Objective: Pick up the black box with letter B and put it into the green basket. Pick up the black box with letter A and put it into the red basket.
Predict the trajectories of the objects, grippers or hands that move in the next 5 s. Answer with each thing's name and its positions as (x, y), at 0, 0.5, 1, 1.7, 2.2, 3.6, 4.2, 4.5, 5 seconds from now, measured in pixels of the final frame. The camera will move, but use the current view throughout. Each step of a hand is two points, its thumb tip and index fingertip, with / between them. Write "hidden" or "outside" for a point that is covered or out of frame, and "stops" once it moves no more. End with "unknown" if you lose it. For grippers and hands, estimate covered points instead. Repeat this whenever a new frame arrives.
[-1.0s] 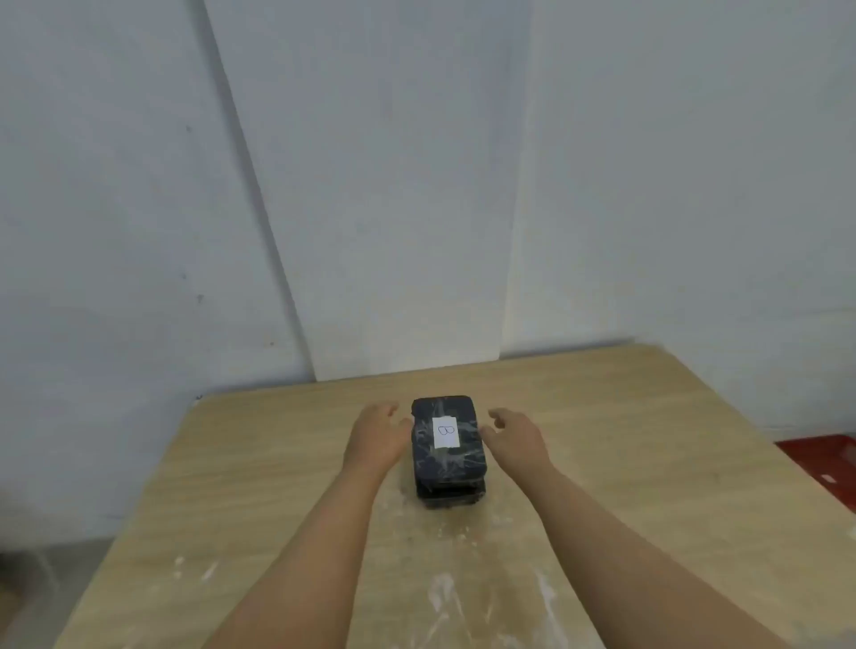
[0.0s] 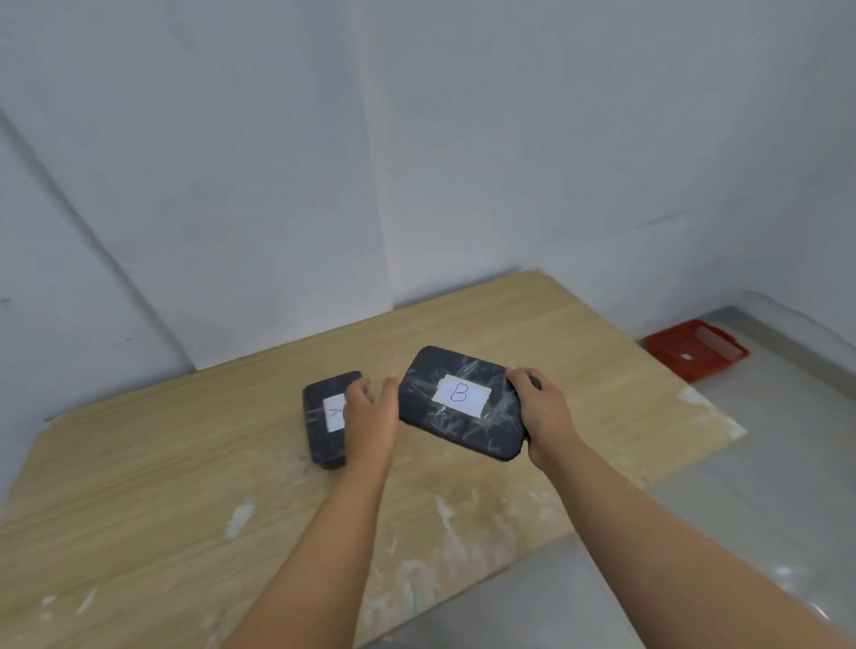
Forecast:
black box labeled B: (463, 400) (755, 352) (793, 272) (697, 264) (618, 356) (594, 381) stops
left hand: (392, 371)/(371, 376) (690, 312)/(699, 327) (742, 253)/(743, 263) (681, 262)/(673, 266) (619, 358)/(605, 358) (682, 301)/(657, 278) (771, 339)/(734, 300) (757, 392)/(713, 352) (525, 434)/(470, 399)
right hand: (508, 374)/(502, 382) (789, 321)/(781, 329) (846, 248)/(824, 262) (721, 248)/(708, 256) (637, 343)/(630, 350) (692, 284)/(675, 271) (752, 298)/(718, 271) (731, 336)/(689, 304) (537, 376)/(513, 347)

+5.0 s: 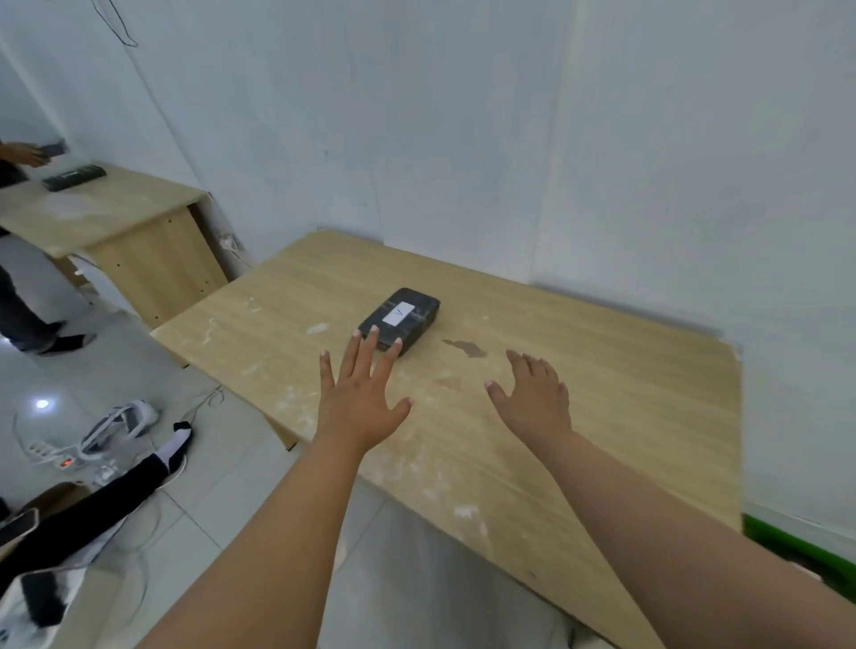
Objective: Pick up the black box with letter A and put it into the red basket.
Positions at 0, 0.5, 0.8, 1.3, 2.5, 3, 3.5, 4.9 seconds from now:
black box labeled A: (400, 318) (400, 318) (401, 318) (401, 321) outside outside outside outside
left hand: (412, 393)/(394, 333) (344, 350)/(340, 308) (340, 368)/(347, 331) (345, 343)/(349, 329) outside outside outside outside
right hand: (490, 380)/(512, 352) (397, 328)/(419, 337) (384, 326)/(406, 345) (404, 328)/(420, 330) outside outside outside outside

